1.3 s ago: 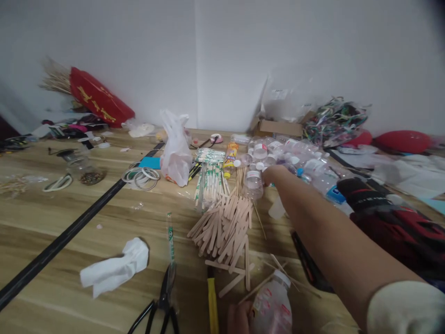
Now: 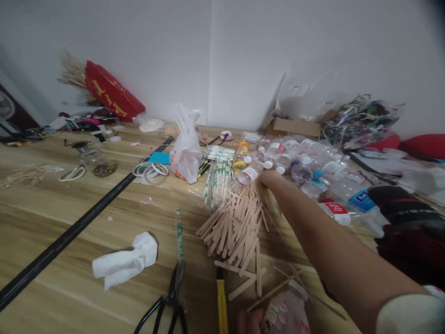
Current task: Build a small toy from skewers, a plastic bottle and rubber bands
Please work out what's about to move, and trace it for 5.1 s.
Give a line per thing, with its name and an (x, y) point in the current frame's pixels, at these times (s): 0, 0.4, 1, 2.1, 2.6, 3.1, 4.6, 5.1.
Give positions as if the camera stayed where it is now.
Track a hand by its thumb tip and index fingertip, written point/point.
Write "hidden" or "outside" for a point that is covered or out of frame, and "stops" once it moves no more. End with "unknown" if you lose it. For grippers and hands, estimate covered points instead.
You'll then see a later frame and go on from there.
small pink-labelled bottle with skewers: hidden hidden (287, 332) outside stops
white and teal rubber band pouch: hidden hidden hidden (240, 319) outside outside outside outside
small glue bottle with yellow base: outside outside outside outside (303, 222) (297, 237) stops

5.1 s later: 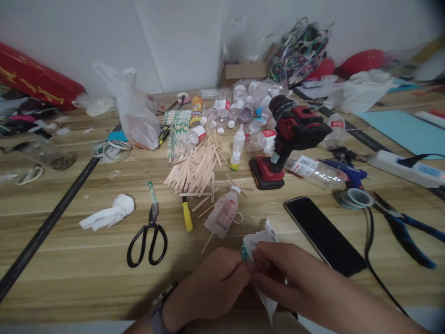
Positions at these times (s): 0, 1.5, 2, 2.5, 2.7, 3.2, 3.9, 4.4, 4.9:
white and teal rubber band pouch: (261, 255) (257, 247) (252, 272) (250, 279) (242, 278) (240, 256) (247, 253) (262, 246) (259, 246)
bunch of amber rubber bands: hidden hidden hidden hidden hidden (196, 237) (186, 212) (178, 219) (177, 202)
left hand: (251, 261)/(247, 288) (259, 273)/(263, 267) (273, 269)/(273, 269) unknown
right hand: (257, 274)/(267, 286) (260, 267)/(253, 282) (257, 275)/(254, 281) (260, 264)/(259, 260) (257, 258)/(256, 248) (249, 238)/(252, 228) (256, 238)/(257, 230) (271, 231)/(268, 224) (266, 233)/(262, 225)

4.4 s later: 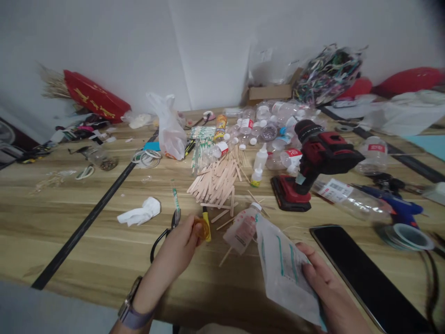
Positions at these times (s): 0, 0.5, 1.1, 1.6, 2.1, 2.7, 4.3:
white and teal rubber band pouch: (285, 271) (283, 271) (269, 277) (262, 286) (261, 290) (262, 282) (264, 273)
bunch of amber rubber bands: (200, 227) (197, 211) stops
left hand: (199, 223)/(201, 236) (197, 215)/(196, 212) (233, 264)/(237, 268) (247, 289)/(263, 288) unknown
right hand: (295, 256)/(292, 248) (289, 256)/(285, 248) (285, 262)/(289, 255) (270, 274)/(274, 265) (269, 278)/(270, 272) (277, 267)/(280, 267) (274, 256)/(279, 260)

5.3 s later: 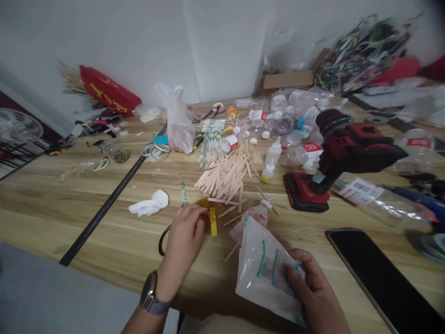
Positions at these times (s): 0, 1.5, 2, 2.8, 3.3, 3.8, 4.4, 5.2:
small pink-labelled bottle with skewers: (252, 219) (252, 219) (252, 219) (252, 219) (251, 229) (256, 230) (264, 230) (274, 230)
white and teal rubber band pouch: (268, 269) (184, 162) stops
small bunch of amber rubber bands: (207, 219) (200, 225) stops
single amber rubber band: hidden hidden hidden (213, 189) hidden hidden (251, 273) (254, 263)
right hand: (281, 261)/(285, 259) (257, 270)/(248, 276) (218, 223)/(218, 226) (215, 187)/(220, 192) (268, 290)/(261, 290) (243, 280)/(236, 276) (249, 258)/(247, 271) (258, 262)/(262, 272)

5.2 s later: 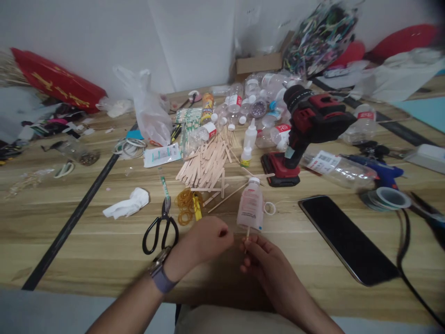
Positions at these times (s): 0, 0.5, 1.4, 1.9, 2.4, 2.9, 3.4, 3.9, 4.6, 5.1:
small pink-labelled bottle with skewers: (251, 206) (254, 204) (242, 199) (216, 200) (207, 188) (210, 197) (215, 200) (236, 193) (230, 199) (219, 200)
white plastic pull ring: (269, 208) (269, 208) (260, 195) (234, 187) (228, 180) (230, 189) (235, 189) (242, 191) (252, 195) (231, 195)
single amber rubber band: (238, 241) (237, 236) hidden hidden (217, 236) (225, 240) (222, 239) (220, 237) (225, 246) (227, 237)
left hand: (227, 238)/(223, 254) (226, 232)/(232, 241) (256, 240)/(248, 251) (238, 238)/(233, 246) (220, 224)/(218, 235) (225, 233)/(223, 244) (221, 234)/(224, 240) (217, 233)/(217, 236) (217, 260)/(226, 265) (229, 245)/(234, 261)
right hand: (241, 239)/(246, 247) (243, 236)/(247, 244) (244, 239)/(240, 244) (229, 238)/(226, 243) (237, 240)/(251, 263) (233, 259)/(232, 264) (210, 237)/(210, 250) (219, 230)/(218, 231) (222, 231)/(225, 241) (226, 232)/(222, 231)

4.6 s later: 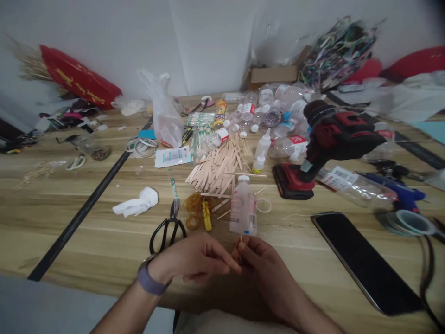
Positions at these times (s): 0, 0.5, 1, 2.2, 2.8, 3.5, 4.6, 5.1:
small pink-labelled bottle with skewers: (243, 208) (231, 208) (234, 211) (207, 201) (237, 210) (252, 206) (251, 212) (247, 214)
white plastic pull ring: (264, 205) (242, 203) (252, 206) hidden (257, 211) (277, 211) (278, 215) (268, 214)
single amber rubber band: (238, 257) (240, 248) hidden (241, 249) (244, 265) (239, 244) (242, 258) (237, 258)
left hand: (229, 271)/(238, 277) (240, 255)/(245, 273) (246, 266)/(242, 282) (234, 236)/(241, 247) (241, 252)/(243, 267) (238, 249)/(239, 267) (236, 262)/(243, 265) (242, 274)/(229, 273)
right hand: (236, 241)/(237, 251) (240, 243)/(233, 240) (235, 255)/(232, 251) (254, 248)/(247, 254) (253, 285)/(267, 295) (236, 246)/(222, 248) (242, 252)/(238, 258) (243, 252)/(237, 259)

